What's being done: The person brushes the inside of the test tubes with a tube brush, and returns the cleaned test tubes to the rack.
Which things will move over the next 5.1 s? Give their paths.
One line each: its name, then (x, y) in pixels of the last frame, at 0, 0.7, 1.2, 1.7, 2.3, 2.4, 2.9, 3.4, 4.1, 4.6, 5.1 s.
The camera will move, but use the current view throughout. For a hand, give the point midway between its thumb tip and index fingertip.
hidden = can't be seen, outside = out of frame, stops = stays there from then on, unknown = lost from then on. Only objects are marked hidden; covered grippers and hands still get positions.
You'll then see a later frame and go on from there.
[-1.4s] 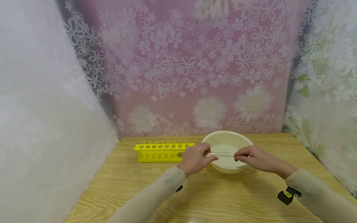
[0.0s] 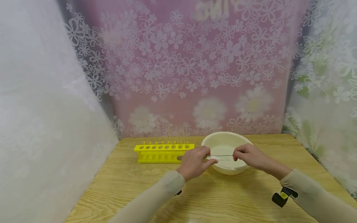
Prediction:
wire test tube brush: (215, 156) (215, 157) (217, 159) (225, 155) (232, 155) (234, 155) (233, 153) (229, 154) (214, 157) (214, 158) (217, 157)
left hand: (216, 160) (214, 161) (215, 162) (211, 161) (204, 160) (205, 160) (205, 160) (204, 160) (214, 160) stops
right hand: (237, 157) (240, 159) (243, 160) (255, 157) (266, 153) (267, 153) (265, 152) (261, 152) (235, 157) (237, 161) (241, 159)

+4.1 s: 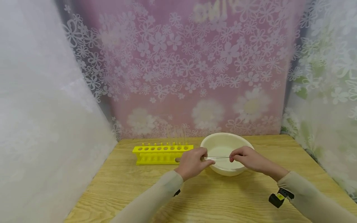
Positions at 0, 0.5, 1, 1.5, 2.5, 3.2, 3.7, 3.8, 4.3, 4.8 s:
wire test tube brush: (213, 158) (213, 159) (216, 158) (232, 153) (258, 148) (260, 145) (260, 146) (260, 147) (259, 148) (259, 150)
clear glass test tube: (199, 159) (199, 160) (200, 158) (192, 157) (189, 155) (192, 149) (193, 150) (194, 150) (196, 148) (197, 148)
left hand: (213, 162) (213, 162) (213, 161) (201, 160) (200, 157) (205, 153) (206, 152) (206, 152) (208, 151) (209, 151)
right hand: (233, 159) (236, 162) (240, 160) (264, 153) (287, 144) (292, 141) (290, 142) stops

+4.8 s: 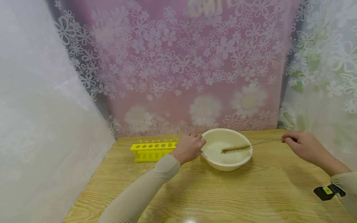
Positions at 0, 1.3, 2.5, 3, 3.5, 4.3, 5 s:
wire test tube brush: (255, 144) (255, 145) (255, 146) (250, 146) stops
clear glass test tube: (195, 144) (195, 146) (179, 135) (160, 132) (147, 129) (138, 128) (140, 138)
left hand: (206, 147) (207, 148) (190, 132) (171, 127) (157, 125) (146, 125) (148, 135)
right hand: (285, 138) (285, 138) (283, 137) (278, 136) (275, 137) stops

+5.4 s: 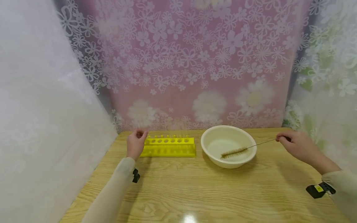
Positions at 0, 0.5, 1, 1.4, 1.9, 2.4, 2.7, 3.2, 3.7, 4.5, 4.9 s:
wire test tube brush: (253, 146) (248, 147) (247, 148) stops
left hand: (151, 132) (151, 133) (150, 132) (146, 132) (163, 133) (173, 133) (176, 131) stops
right hand: (279, 137) (272, 139) (271, 141) (272, 142) (271, 143) (272, 143) (271, 143) (271, 142) stops

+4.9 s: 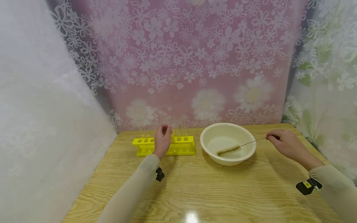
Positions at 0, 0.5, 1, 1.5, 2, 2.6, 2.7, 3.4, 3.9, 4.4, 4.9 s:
wire test tube brush: (245, 144) (246, 142) (247, 137) (249, 137) (250, 136) (252, 136) (252, 135) (255, 133) (254, 133) (253, 136) (244, 138)
clear glass test tube: (168, 130) (168, 129) (167, 126) (167, 120) (178, 124) (194, 137) (196, 138) (197, 144) stops
left hand: (175, 127) (175, 127) (174, 125) (174, 118) (186, 121) (203, 136) (204, 138) (209, 143) (210, 144) (211, 144) (214, 144)
right hand: (269, 136) (270, 134) (273, 130) (276, 129) (277, 129) (280, 128) (281, 128) (286, 126) (284, 127) (282, 130) (275, 130)

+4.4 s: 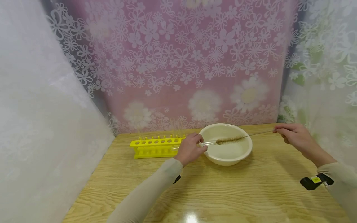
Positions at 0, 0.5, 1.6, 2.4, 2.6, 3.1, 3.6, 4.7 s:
wire test tube brush: (249, 136) (241, 138) (217, 143) (213, 143) (214, 143) (215, 142) (216, 146) (214, 147)
clear glass test tube: (195, 145) (197, 144) (201, 145) (203, 146) stops
left hand: (209, 145) (211, 145) (214, 146) (216, 146) (217, 147) (219, 145) (220, 148) (218, 148)
right hand: (278, 129) (270, 130) (242, 137) (235, 140) (239, 141) (240, 143) (241, 143) (239, 148)

